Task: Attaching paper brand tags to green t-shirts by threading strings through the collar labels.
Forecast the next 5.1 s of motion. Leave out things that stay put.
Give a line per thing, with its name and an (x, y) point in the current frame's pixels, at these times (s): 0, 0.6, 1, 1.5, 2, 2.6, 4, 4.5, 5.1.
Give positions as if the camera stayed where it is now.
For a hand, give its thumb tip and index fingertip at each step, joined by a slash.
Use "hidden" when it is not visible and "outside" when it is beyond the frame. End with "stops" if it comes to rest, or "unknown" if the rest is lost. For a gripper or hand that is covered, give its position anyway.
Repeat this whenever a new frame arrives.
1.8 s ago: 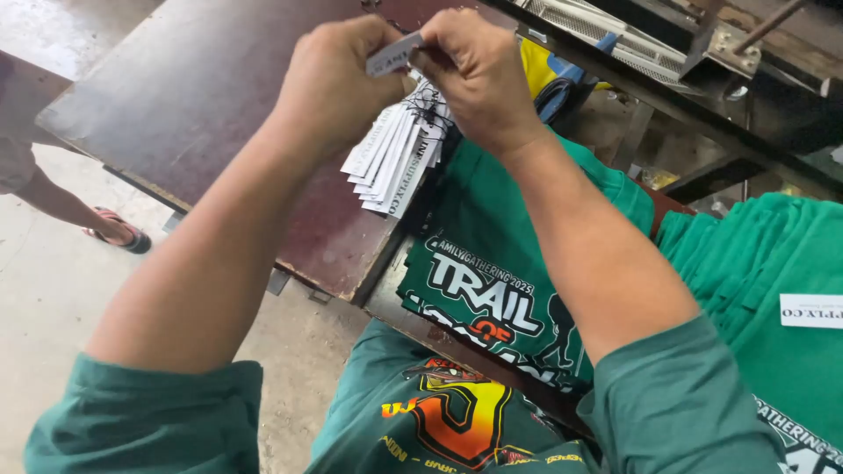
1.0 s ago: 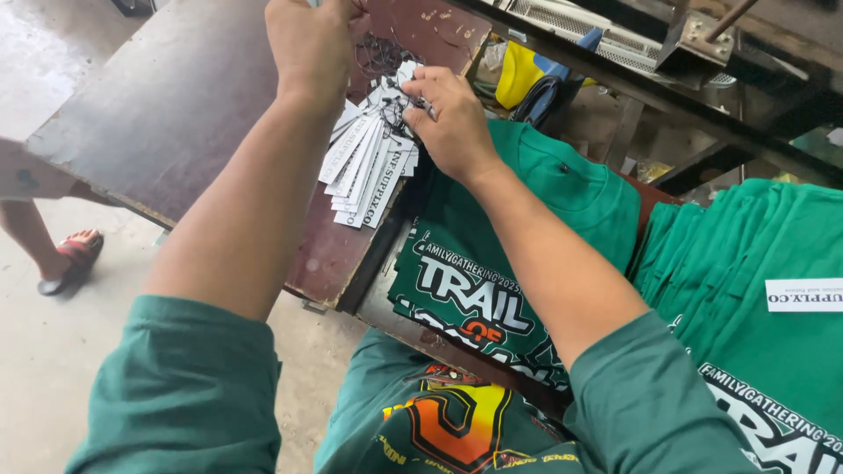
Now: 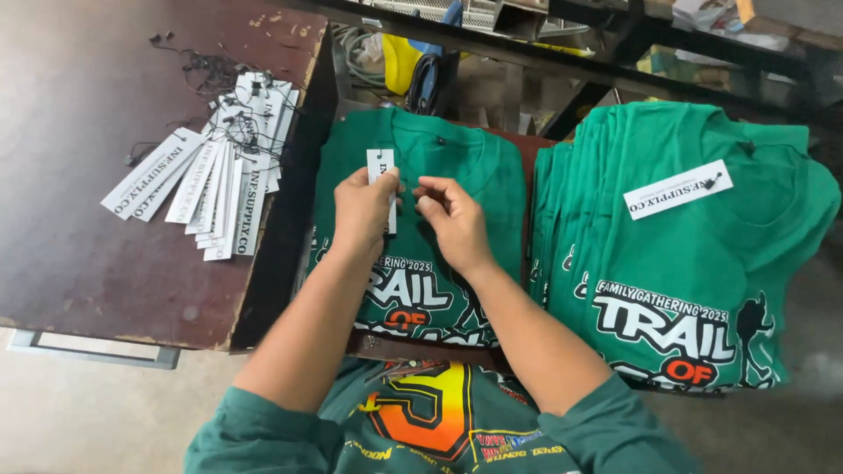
left hand: (396, 173)/(396, 173) (400, 187)/(340, 139) (438, 166)/(439, 160) (422, 149)/(423, 149) (419, 129)/(417, 131) (427, 142)/(428, 139) (423, 131)/(419, 137) stops
right hand: (421, 199)/(421, 181) (439, 176)/(434, 170) (439, 155)/(450, 147) (454, 148)/(450, 138) (434, 139)/(435, 126) (440, 136)/(439, 142) (438, 143)/(447, 145) (440, 153)/(447, 140) (440, 147)/(449, 147)

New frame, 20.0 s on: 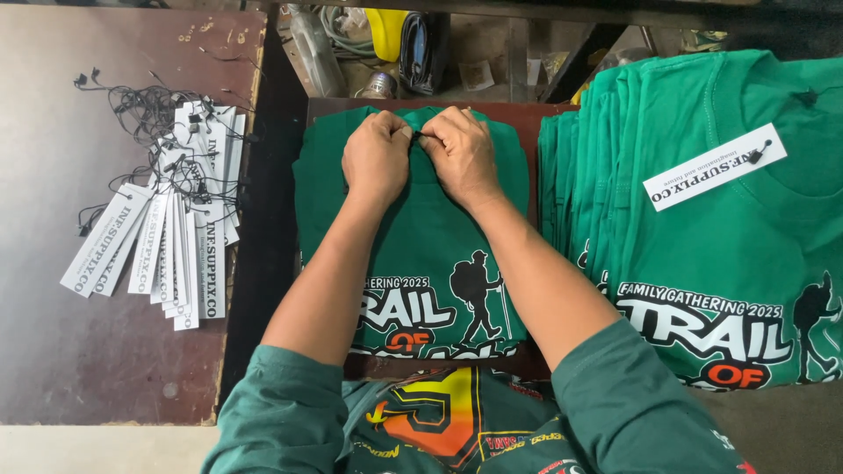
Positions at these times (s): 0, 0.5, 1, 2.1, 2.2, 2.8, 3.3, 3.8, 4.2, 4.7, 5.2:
left hand: (405, 132)/(402, 138) (396, 126)/(396, 131) (384, 123)/(389, 124) (404, 133)/(401, 141) (404, 133)/(402, 141) (402, 132)/(401, 140) (405, 133)/(401, 141) (406, 133)/(403, 141) (408, 133)/(405, 139) (408, 131)/(410, 132) (406, 134)/(408, 130)

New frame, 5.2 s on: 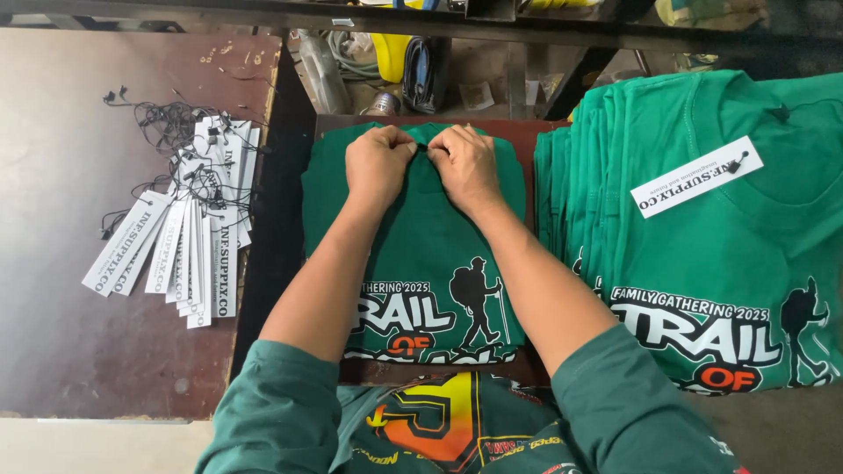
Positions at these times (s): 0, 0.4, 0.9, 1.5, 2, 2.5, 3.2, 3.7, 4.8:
white paper brand tag with black string: hidden (366, 231) (388, 208) (398, 220) (399, 221) (399, 220) (399, 221) (402, 224) (403, 190)
left hand: (408, 148)/(409, 144) (408, 131)/(412, 127) (378, 139)/(378, 109) (415, 152)/(406, 147) (414, 146)/(409, 145) (415, 140)/(412, 143) (416, 144)/(416, 144) (397, 153)/(380, 128) (452, 318)/(452, 307)
right hand: (427, 151)/(434, 152) (428, 150)/(435, 151) (429, 152)/(435, 152) (429, 151)/(435, 152) (430, 149)/(435, 151) (429, 149)/(435, 150) (432, 148)/(438, 153) (496, 137)/(500, 146) (542, 209)/(534, 202)

